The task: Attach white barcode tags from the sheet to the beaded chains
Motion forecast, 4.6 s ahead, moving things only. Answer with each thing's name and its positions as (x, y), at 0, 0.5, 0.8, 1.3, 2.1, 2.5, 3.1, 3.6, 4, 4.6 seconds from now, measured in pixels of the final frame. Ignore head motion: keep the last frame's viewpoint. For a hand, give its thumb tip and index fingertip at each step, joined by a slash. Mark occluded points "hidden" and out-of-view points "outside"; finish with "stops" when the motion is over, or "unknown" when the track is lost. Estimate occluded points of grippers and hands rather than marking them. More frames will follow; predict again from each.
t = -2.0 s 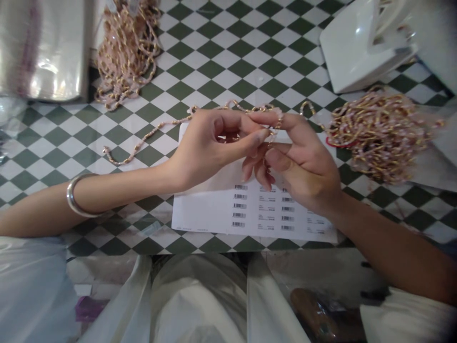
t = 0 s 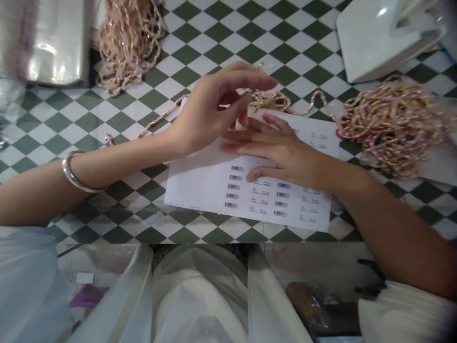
white barcode label sheet: (253, 164) (254, 164) (256, 166) (258, 167) (259, 166) (259, 167) (262, 167) (279, 182) (250, 170) (257, 171)
pink and gold beaded chain: (251, 100) (229, 113) hidden hidden hidden hidden hidden (228, 122) (216, 118) (273, 109)
white barcode tag: hidden hidden hidden hidden hidden hidden hidden (319, 169) (408, 112) (284, 146)
left hand: (250, 99)/(277, 86) (238, 116)/(253, 107) (243, 119)/(258, 116) (247, 120)/(260, 116) (246, 113)/(253, 109) (251, 120)/(263, 122) (247, 122)/(265, 121) (240, 121)/(260, 116) (231, 117)/(251, 112) (270, 127)/(262, 144)
right hand: (240, 176)/(218, 146) (239, 172)/(221, 157) (243, 187)/(220, 162) (253, 197)/(222, 155) (251, 193)/(222, 161) (249, 190)/(224, 163) (241, 179)/(235, 174) (357, 151)/(348, 171) (397, 104)/(341, 101) (293, 124)/(282, 92)

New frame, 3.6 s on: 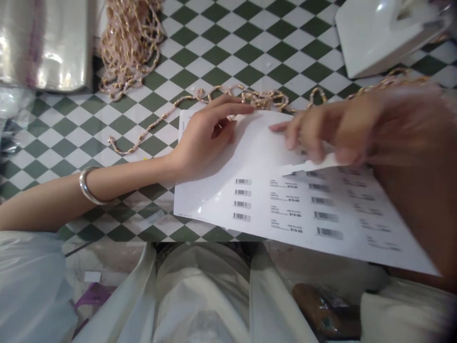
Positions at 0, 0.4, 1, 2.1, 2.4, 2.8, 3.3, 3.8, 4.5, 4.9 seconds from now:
white barcode label sheet: (275, 179) (246, 169) stops
pink and gold beaded chain: (226, 122) (213, 118) (268, 108) (266, 102) (272, 118) (273, 123) (275, 122) (283, 120) (263, 142) (264, 145)
white barcode tag: (314, 166) (400, 107) (278, 144) (324, 120) (275, 127) (266, 127) (264, 131) (266, 132) (269, 133) (271, 138)
left hand: (237, 120)/(257, 115) (228, 117)/(248, 111) (266, 125)/(260, 143) (261, 129)/(295, 94) (270, 141)/(312, 103) (272, 144)/(309, 108) (272, 145)/(310, 115) (273, 142)/(304, 130) (263, 127)/(322, 123) (263, 134)/(333, 129)
right hand: (349, 147)/(344, 167) (387, 99)/(335, 98) (288, 122)/(272, 91) (303, 109)/(310, 112) (277, 120)/(277, 125) (272, 122)/(269, 122) (268, 126)/(273, 125) (262, 130)/(289, 139) (278, 130)/(282, 136) (277, 132)/(280, 144)

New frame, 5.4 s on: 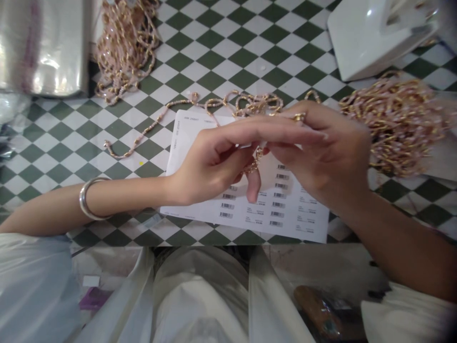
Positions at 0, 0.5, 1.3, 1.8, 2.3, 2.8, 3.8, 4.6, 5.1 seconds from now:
pink and gold beaded chain: (258, 152) (261, 151) (260, 152) (258, 150) (259, 141) (265, 129) (244, 108) (248, 114) (232, 121)
white barcode tag: (263, 146) hidden hidden hidden hidden (245, 129) (259, 117) (259, 112) (259, 120)
left hand: (258, 142)/(326, 141) (257, 140)/(314, 146) (255, 142)/(307, 145) (258, 137)/(302, 135) (257, 133)/(296, 127) (256, 131)/(292, 114) (246, 114)/(253, 104) (249, 122)/(246, 117) (252, 117)/(242, 124)
right hand: (267, 134)/(273, 145) (267, 135)/(266, 138) (266, 137)/(270, 140) (261, 136)/(270, 141) (258, 137)/(266, 141) (259, 134)/(257, 121) (275, 127)/(258, 110) (268, 134)/(306, 50) (291, 110)/(292, 103)

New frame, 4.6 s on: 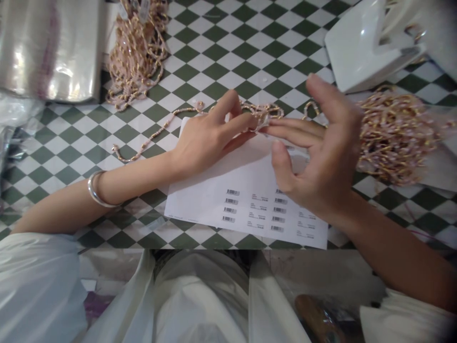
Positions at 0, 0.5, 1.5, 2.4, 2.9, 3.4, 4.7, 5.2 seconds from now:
pink and gold beaded chain: (251, 124) (236, 130) (233, 140) (234, 147) (178, 95) (136, 56) hidden hidden
pink and gold beaded chain: (155, 135) (155, 135) (155, 135) (155, 135) (155, 135) (155, 135) hidden (375, 146)
white barcode tag: (262, 123) (262, 129) (262, 134) (263, 143) hidden hidden hidden hidden
left hand: (252, 131)/(249, 126) (255, 127)/(245, 133) (256, 138)/(262, 145) (260, 147)/(254, 157) unknown
right hand: (270, 143)/(306, 73) (292, 122)/(293, 116) (275, 126)/(278, 139) (264, 138)/(274, 149) (313, 118)/(291, 139) (292, 121)/(280, 137) (280, 143)/(271, 160) (280, 175)/(242, 170)

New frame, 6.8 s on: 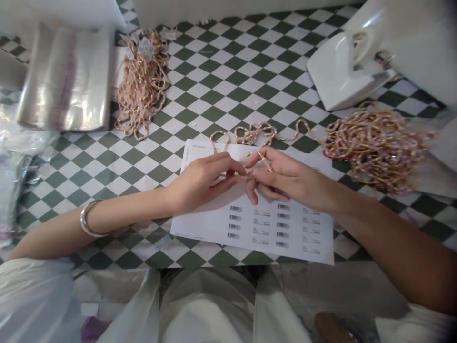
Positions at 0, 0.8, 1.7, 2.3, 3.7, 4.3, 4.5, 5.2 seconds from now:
pink and gold beaded chain: (257, 166) (249, 171) (248, 176) (247, 177) (271, 140) (271, 136) stops
left hand: (239, 177)/(244, 175) (235, 173)/(236, 174) (245, 178)/(243, 178) (245, 174)/(243, 179) (239, 154)/(233, 163) (255, 159)/(256, 168) (256, 158)/(254, 168) (261, 159)/(257, 169)
right hand: (252, 167)/(248, 168) (242, 182)/(247, 180) (250, 176)/(255, 181) (248, 178)/(249, 186) (293, 129)/(261, 118) (269, 175)/(271, 108) (262, 173)/(270, 105) (261, 168)/(273, 106)

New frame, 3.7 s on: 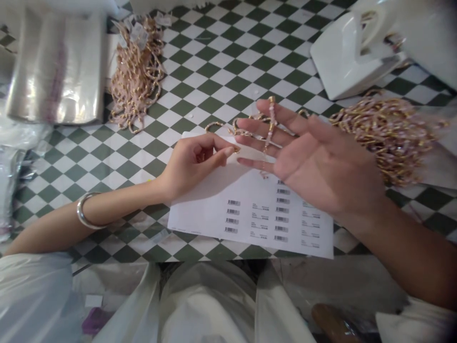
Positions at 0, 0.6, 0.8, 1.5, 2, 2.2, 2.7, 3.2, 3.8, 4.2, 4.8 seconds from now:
pink and gold beaded chain: (271, 129) (271, 125) (274, 124) (274, 124) (272, 127) (272, 127) (271, 128) (270, 129) (273, 128) (269, 126) (255, 159)
left hand: (237, 145)/(231, 154) (254, 150)/(255, 159) (255, 149)/(253, 160) (260, 150)/(256, 161) (262, 152)/(256, 163) (260, 153)/(257, 164) (259, 154)/(254, 165) (252, 155)/(250, 163) (252, 150)/(248, 162) (254, 140)/(250, 120) (260, 145)/(239, 147)
right hand: (295, 117)/(260, 105) (268, 166)/(271, 92) (261, 165)/(270, 90) (260, 159)/(273, 89) (259, 161)/(272, 97) (259, 163)/(271, 99) (258, 163)/(270, 101) (258, 164)/(269, 102) (262, 161)/(272, 93) (264, 167)/(267, 92) (259, 167)/(240, 138)

